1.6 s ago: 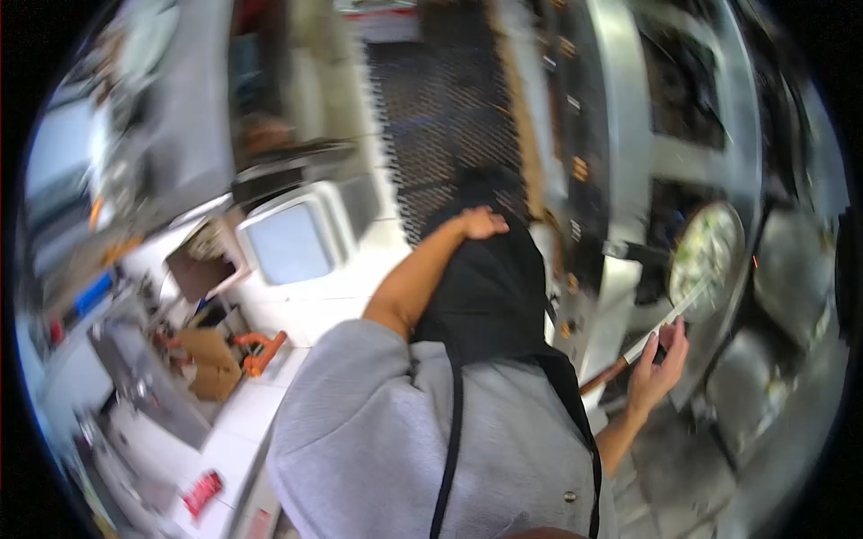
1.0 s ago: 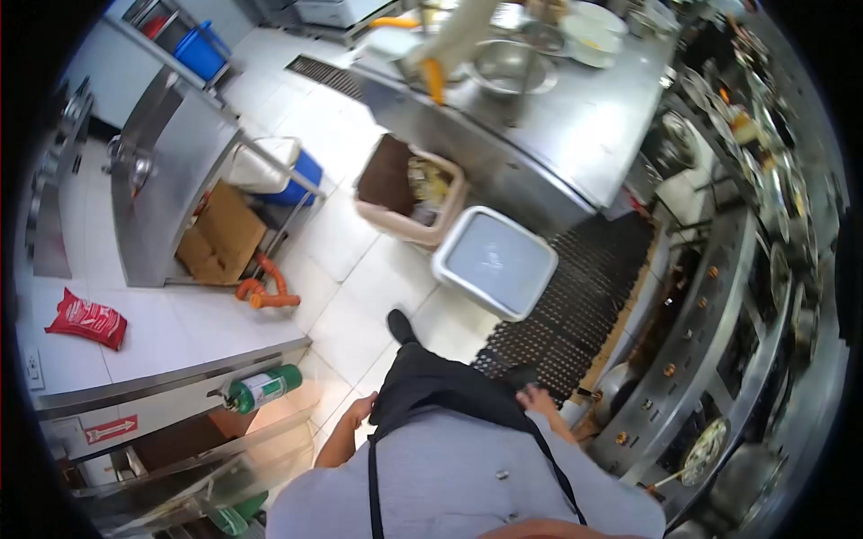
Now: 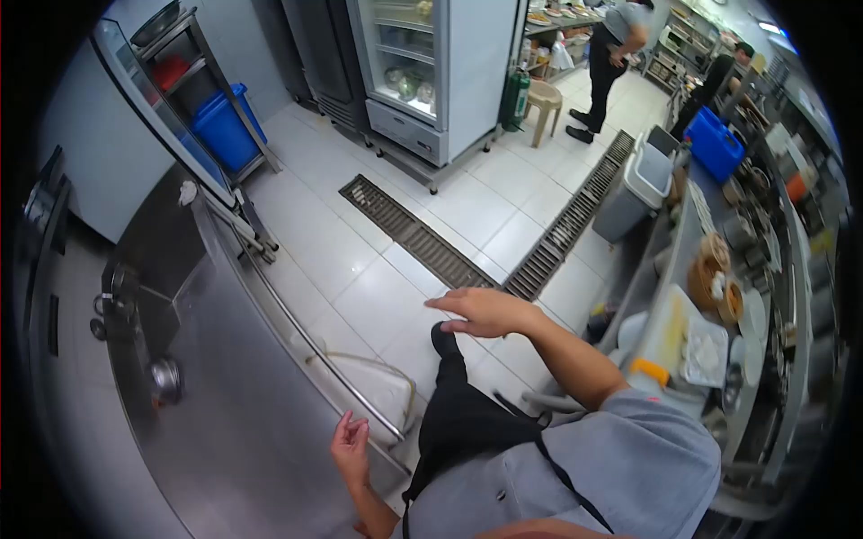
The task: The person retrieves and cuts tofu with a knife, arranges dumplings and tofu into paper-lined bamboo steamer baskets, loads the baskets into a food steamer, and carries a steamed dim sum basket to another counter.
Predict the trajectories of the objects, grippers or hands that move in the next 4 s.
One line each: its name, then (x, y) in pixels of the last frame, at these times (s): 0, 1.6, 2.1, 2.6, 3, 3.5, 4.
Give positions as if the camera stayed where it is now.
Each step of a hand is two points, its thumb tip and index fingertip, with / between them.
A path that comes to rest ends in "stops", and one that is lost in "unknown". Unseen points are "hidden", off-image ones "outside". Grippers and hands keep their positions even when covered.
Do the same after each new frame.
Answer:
glass refrigerator door: (401, 51) (361, 5) (378, 57) (473, 51) stops
left hand: (363, 422)/(349, 407) (326, 29)/(330, 30) (396, 1)/outside outside stops
right hand: (446, 326)/(430, 301) outside outside outside (419, 10)/(428, 10) outside outside

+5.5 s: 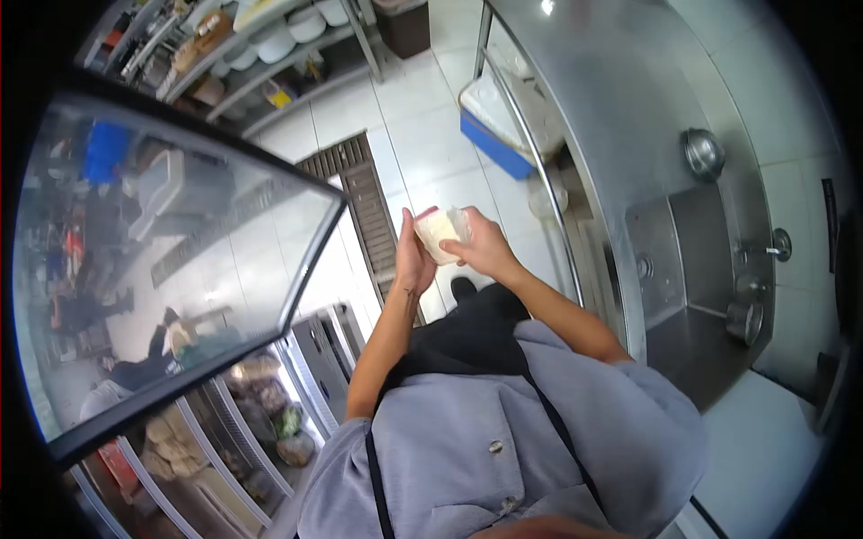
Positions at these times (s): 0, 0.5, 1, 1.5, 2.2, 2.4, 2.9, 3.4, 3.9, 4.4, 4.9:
white tofu block: (440, 234) (344, 141) (302, 102) (280, 40) (248, 39) (240, 45) (233, 56) (224, 47) (245, 25) (246, 20) (243, 27)
chef's knife with orange handle: hidden hidden outside outside (282, 36) (274, 46) (265, 51) (245, 25) (261, 18) (274, 27) (267, 31)
left hand: (400, 208)/(441, 204) (318, 139)/(351, 121) (273, 111)/(293, 96) (255, 54)/(270, 37) (226, 53)/(239, 40) (219, 59)/(232, 45) (214, 70)/(223, 57) (199, 65)/(214, 41) (221, 45)/(232, 19) (224, 37)/(234, 15) (227, 36)/(236, 22)
right hand: (441, 237)/(450, 210) (365, 39)/(370, 32) outside outside (286, 13)/(287, 11) (277, 22)/(278, 20) (265, 27)/(268, 26) (246, 5)/(251, 3) (260, 2)/outside (274, 12)/(275, 9) (267, 15)/(269, 12)

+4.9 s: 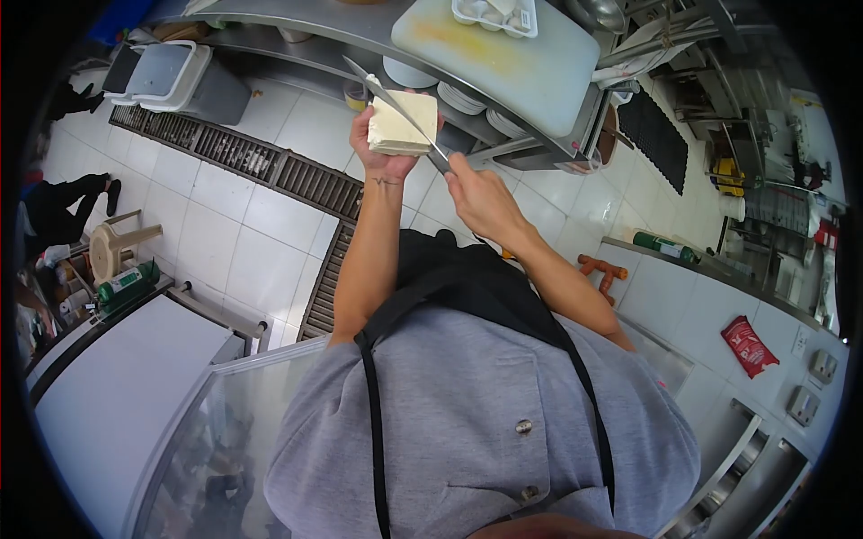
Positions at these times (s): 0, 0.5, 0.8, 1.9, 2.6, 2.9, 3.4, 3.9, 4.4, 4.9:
white tofu block: (403, 123) (402, 130) (415, 135) (458, 133) (601, 118) (688, 157) (705, 148) (704, 79) (689, 17) outside
cut slab of tofu: hidden hidden hidden hidden hidden hidden hidden (709, 82) (699, 24) outside
chef's knife with orange handle: (423, 133) (440, 111) (437, 125) (464, 134) (582, 73) (593, 87) (593, 87) (593, 87) hidden hidden
left hand: (367, 104)/(404, 85) (343, 96)/(421, 71) (360, 91)/(443, 78) (432, 95)/(466, 93) (589, 82)/(613, 89) (683, 134)/(692, 144) (707, 132)/(708, 144) (704, 66)/(709, 73) (686, 8)/(692, 12) outside
right hand: (450, 174)/(457, 168) (496, 117)/(504, 108) (498, 118)/(499, 111) (520, 128)/(527, 124) (628, 93)/(631, 84) (688, 163)/(693, 145) (711, 142)/(706, 136) (716, 76)/(708, 69) (706, 20)/(695, 13) outside

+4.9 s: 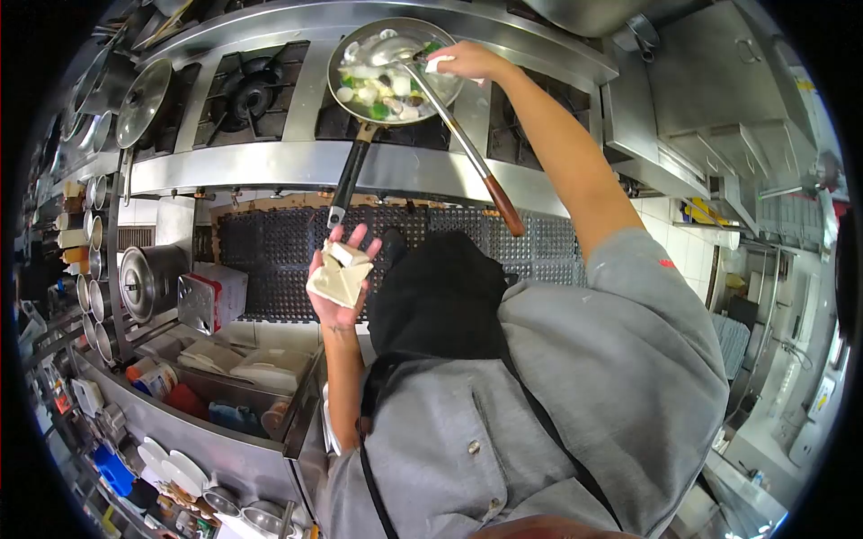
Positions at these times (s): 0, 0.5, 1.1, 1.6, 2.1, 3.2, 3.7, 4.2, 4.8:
long metal ladle with wooden handle: (452, 124) (452, 124) (452, 124) (430, 139) (539, 148) (450, 135) stops
white tofu block: (340, 275) (390, 322) (431, 412) (419, 390) (415, 376) (439, 404) (461, 403) (456, 406) (461, 438)
left hand: (317, 248)/(340, 221) (356, 316)/(359, 282) (404, 414)/(397, 388) (392, 390)/(389, 363) (389, 373)/(390, 346) (418, 408)/(412, 387) (442, 410)/(431, 392) (438, 416)/(426, 398) (443, 451)/(430, 436)
right hand: (437, 65)/(426, 54) (491, 116)/(501, 115) (445, 55)/(439, 48) (442, 219)/(444, 200) (573, 218)/(556, 200) (427, 249)/(421, 241) (312, 184)/(317, 193) (315, 184)/(319, 195) (409, 316)/(409, 308)

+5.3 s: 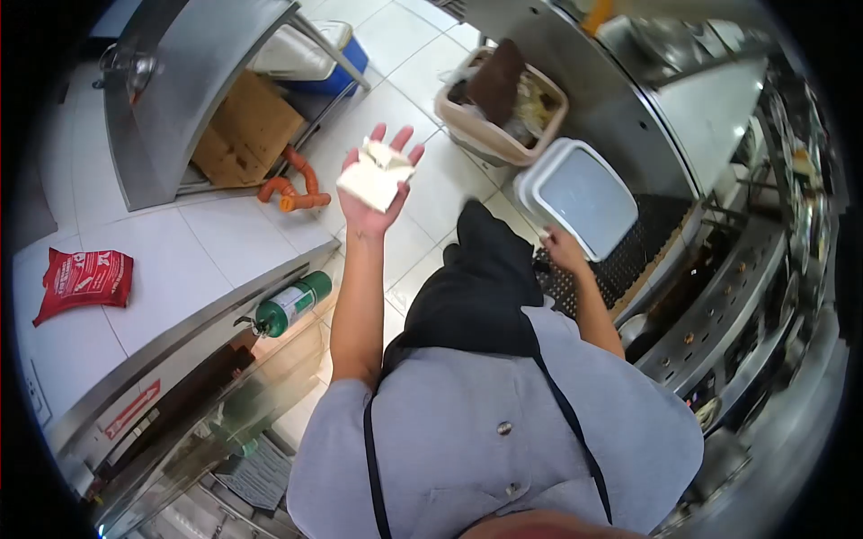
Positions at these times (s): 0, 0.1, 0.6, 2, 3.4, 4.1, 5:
white tofu block: (375, 175) (349, 123) (277, 4) hidden hidden hidden hidden
left hand: (356, 147)/(382, 121) (328, 101)/(355, 75) outside unknown
right hand: (542, 237)/(545, 227) (519, 179)/(521, 165) outside outside unknown

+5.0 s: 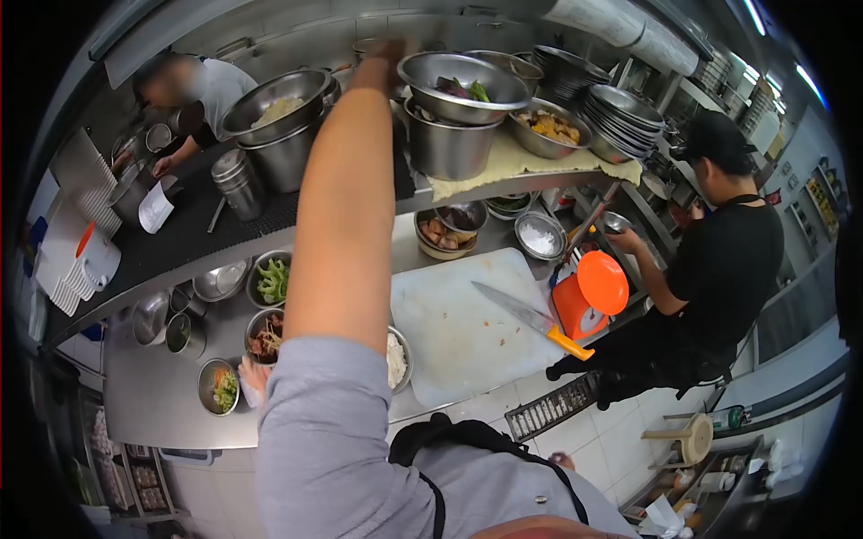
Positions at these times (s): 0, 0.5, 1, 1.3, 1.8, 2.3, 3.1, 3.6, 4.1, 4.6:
left hand: (424, 48)/(405, 36) (391, 3)/(375, 5) (645, 365)/(635, 352) (689, 440)/(684, 439) (750, 368)/(746, 370) (733, 291)/(729, 294) (733, 211)/(731, 206) (737, 208)/(734, 206) (736, 206)/(733, 205) (728, 196)/(724, 196)
right hand: (548, 456)/(552, 450) (540, 470)/(542, 467) (596, 498)/(597, 495) (695, 444)/(696, 438) (660, 492)/(654, 495) (763, 346)/(763, 347) (765, 279)/(767, 276) (738, 209)/(737, 203) (738, 209)/(734, 203) (725, 197)/(723, 193)

